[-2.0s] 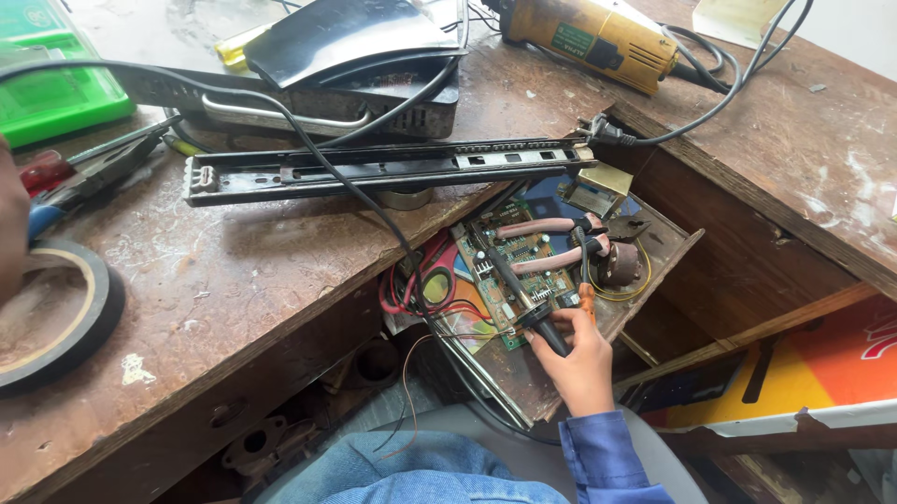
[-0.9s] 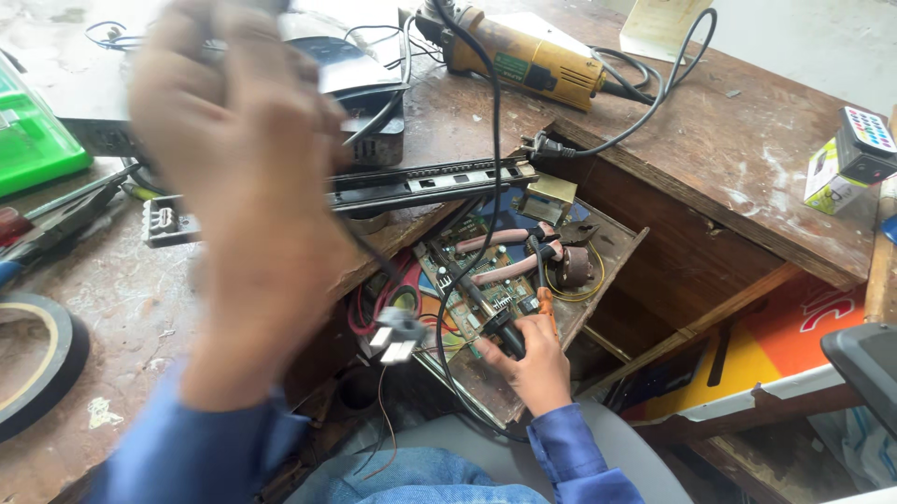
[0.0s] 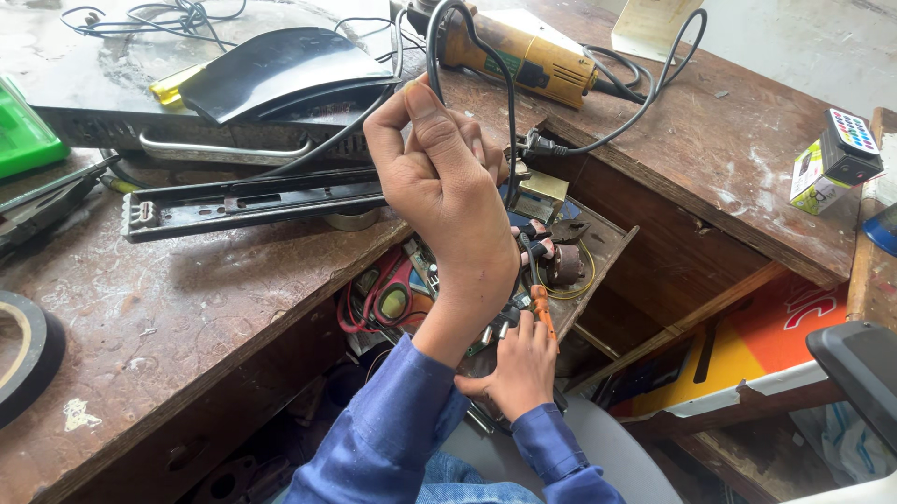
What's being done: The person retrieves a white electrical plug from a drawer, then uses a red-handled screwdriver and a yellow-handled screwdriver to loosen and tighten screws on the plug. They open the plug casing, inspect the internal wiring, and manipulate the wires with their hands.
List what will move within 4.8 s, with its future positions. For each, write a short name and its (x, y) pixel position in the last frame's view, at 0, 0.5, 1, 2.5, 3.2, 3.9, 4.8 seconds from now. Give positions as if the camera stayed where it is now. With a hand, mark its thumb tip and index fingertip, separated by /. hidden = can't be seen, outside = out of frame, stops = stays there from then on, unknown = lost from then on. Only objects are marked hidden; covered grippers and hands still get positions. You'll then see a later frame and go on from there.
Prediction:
black soldering iron with cord: (507, 316) (492, 314) (483, 321) (506, 298) (471, 295) (395, 306) (382, 348)
left hand: (428, 102)/(438, 98) (408, 189)/(416, 186) (440, 253)/(381, 225) (539, 313)/(494, 277) (499, 303)/(443, 235) (408, 289)/(349, 222) (400, 394)/(332, 273)
right hand: (457, 381)/(511, 333) (473, 371)/(504, 324) (478, 373)/(506, 319) (517, 327)/(526, 305) (474, 367)/(469, 324) (463, 335)/(392, 326) (415, 369)/(409, 311)

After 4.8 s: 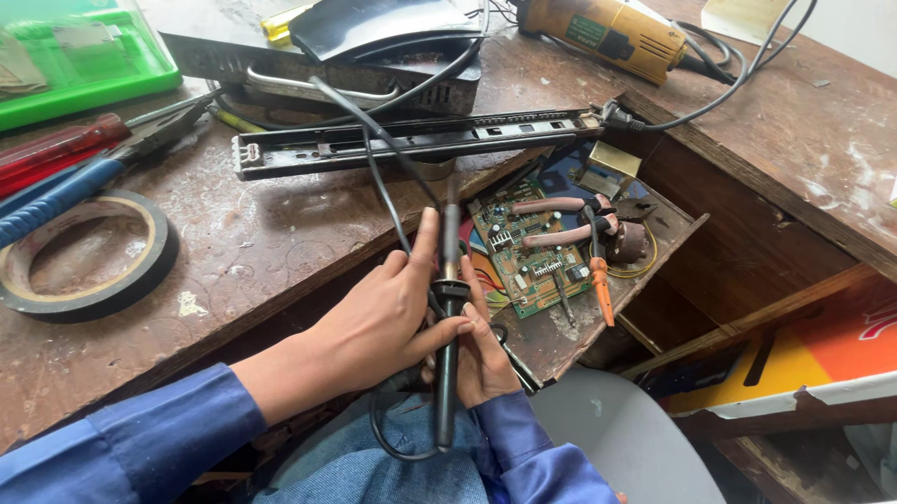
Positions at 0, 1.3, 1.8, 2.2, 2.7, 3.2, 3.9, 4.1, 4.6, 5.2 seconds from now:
black soldering iron with cord: (450, 288) (449, 319) (438, 335) (431, 361) (503, 408) (488, 424) (478, 432) stops
wooden drawer: (259, 336) (259, 336) (259, 336) (259, 336) (259, 336) (259, 336) (259, 336) (217, 399) (209, 405) (213, 409)
left hand: (469, 328)/(416, 208) (311, 277)/(396, 236) (314, 268)/(328, 220) (318, 260)/(329, 221) (312, 276)/(326, 224) (290, 422)/(329, 356) (233, 446)/(271, 388) (292, 415)/(285, 365) (303, 371)/(267, 359) (299, 361)/(267, 362)
right hand: (478, 314)/(473, 263) (435, 356)/(445, 288) (421, 371)/(435, 305) (417, 403)/(429, 333) (493, 454)/(488, 372) (481, 477)/(474, 389) (470, 489)/(464, 391) (463, 489)/(467, 391) stops

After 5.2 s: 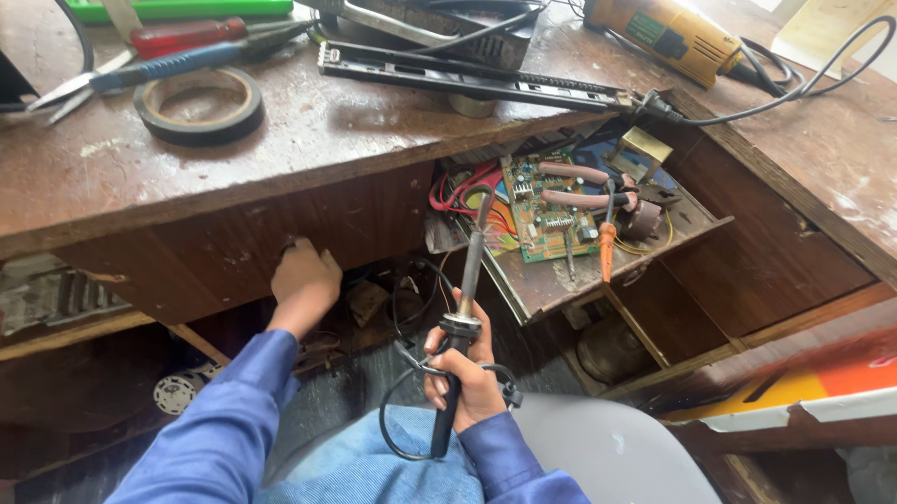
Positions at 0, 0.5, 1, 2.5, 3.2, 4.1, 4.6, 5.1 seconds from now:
black soldering iron with cord: (460, 325) (431, 314) (443, 319) (430, 331) (397, 339) (569, 351) (566, 335) (612, 278)
wooden drawer: (259, 245) (262, 248) (265, 266) (277, 282) (297, 297) (299, 295) (306, 305) (304, 311)
left hand: (330, 249)/(305, 246) (325, 250)/(316, 265) (326, 261)/(326, 281) (338, 296)/(344, 338) (365, 324)/(363, 363) (374, 338)/(363, 378) (374, 362)/(371, 364) (374, 362)/(371, 362)
right hand: (437, 362)/(461, 290) (416, 353)/(434, 286) (420, 361)/(439, 281) (412, 373)/(420, 285) (385, 382)/(395, 290) (571, 357)/(577, 314) (574, 359)/(545, 341) (676, 330)/(597, 323)

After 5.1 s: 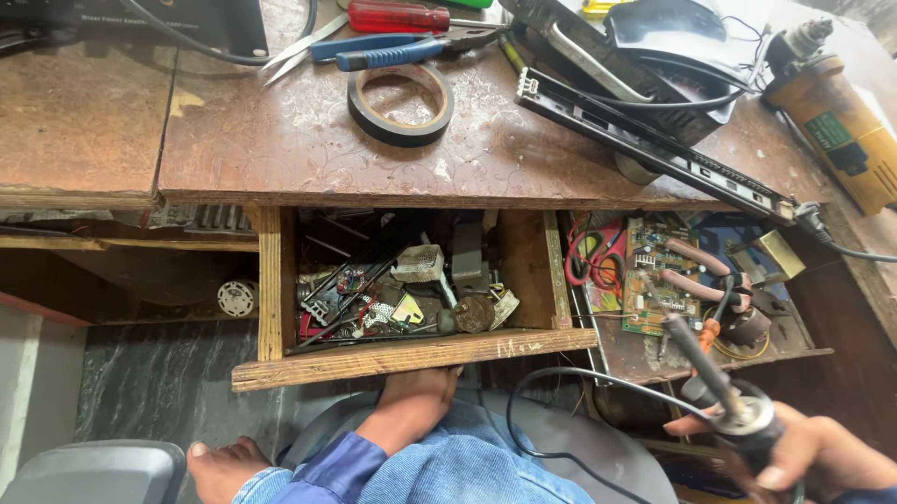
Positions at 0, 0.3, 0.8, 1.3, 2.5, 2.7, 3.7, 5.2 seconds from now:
black soldering iron with cord: (743, 416) (713, 293) (463, 311) (425, 319) (427, 298) stops
left hand: (458, 372)/(451, 366) (460, 369)/(450, 365) (455, 379)/(452, 374) (458, 377)/(449, 374) (458, 369)/(451, 359) (459, 370)/(452, 358) (472, 354)/(462, 357) (519, 312)/(523, 305)
right hand: (781, 481)/(687, 426) (715, 357)/(626, 289) (488, 290)/(466, 303) (482, 298)/(478, 283) (486, 354)/(483, 335) (489, 352)/(483, 334) (491, 335)/(487, 319) (494, 335)/(487, 318)

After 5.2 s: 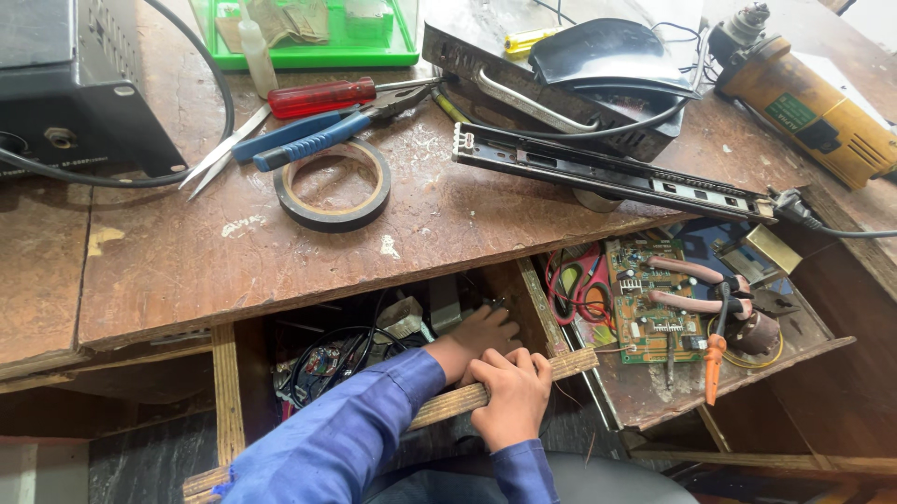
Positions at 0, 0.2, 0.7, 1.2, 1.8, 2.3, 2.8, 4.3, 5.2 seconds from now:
wooden drawer: (385, 371) (387, 370) (393, 371) (392, 374) (396, 374) (398, 374) (402, 376) (397, 368) (385, 352)
white three-pin plug: hidden hidden (499, 340) (522, 316) (521, 207) (521, 199) (504, 199) (486, 217) (486, 217)
left hand: (511, 363)/(514, 353) (513, 356)/(516, 339) (500, 364)/(514, 334) (511, 317)/(525, 286) (510, 207)/(502, 160) (505, 207)/(521, 155) (492, 202)/(500, 133) (454, 417)/(430, 368) (448, 345)/(419, 287)
right hand: (483, 401)/(472, 387) (483, 399)/(471, 389) (478, 398)/(468, 387) (477, 397)/(470, 383) (480, 400)/(469, 382) (481, 402)/(470, 382) (481, 401)/(470, 381) (476, 398)/(468, 375) (465, 351)/(451, 324)

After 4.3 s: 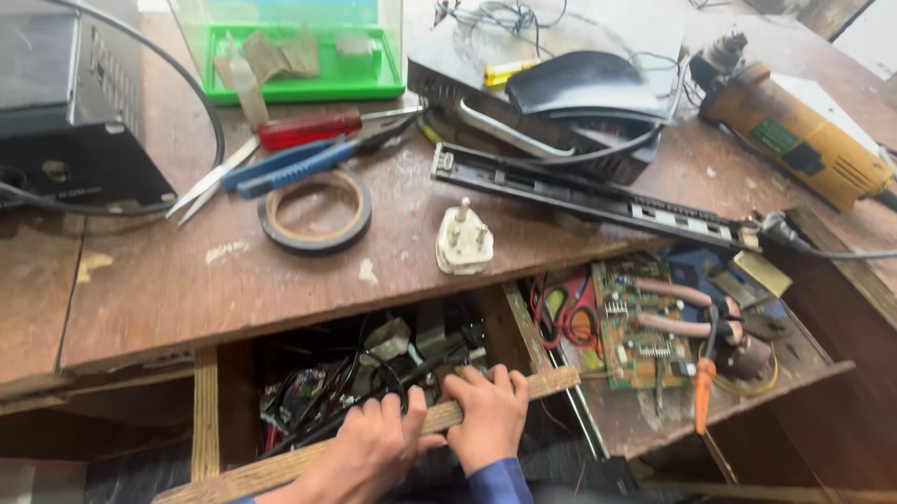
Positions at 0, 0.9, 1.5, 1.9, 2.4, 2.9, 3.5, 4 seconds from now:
wooden drawer: (371, 392) (353, 376) (355, 367) (356, 364) (365, 364) (363, 351) stops
red-handled screwdriver: (325, 126) (325, 126) (325, 126) (325, 126) (325, 126) (325, 126) (320, 122) (306, 7)
left hand: (436, 442)/(412, 392) (424, 368)/(393, 311) (417, 342)/(358, 288) (408, 314)/(358, 283) (406, 275)/(377, 282) (312, 117)/(288, 84) (303, 135)/(287, 114) outside
right hand: (457, 423)/(448, 399) (448, 374)/(434, 348) (445, 369)/(432, 345) (448, 376)/(433, 350) (448, 376)/(433, 349) (482, 344)/(470, 312) (443, 255)/(504, 206) (439, 263)/(476, 218)

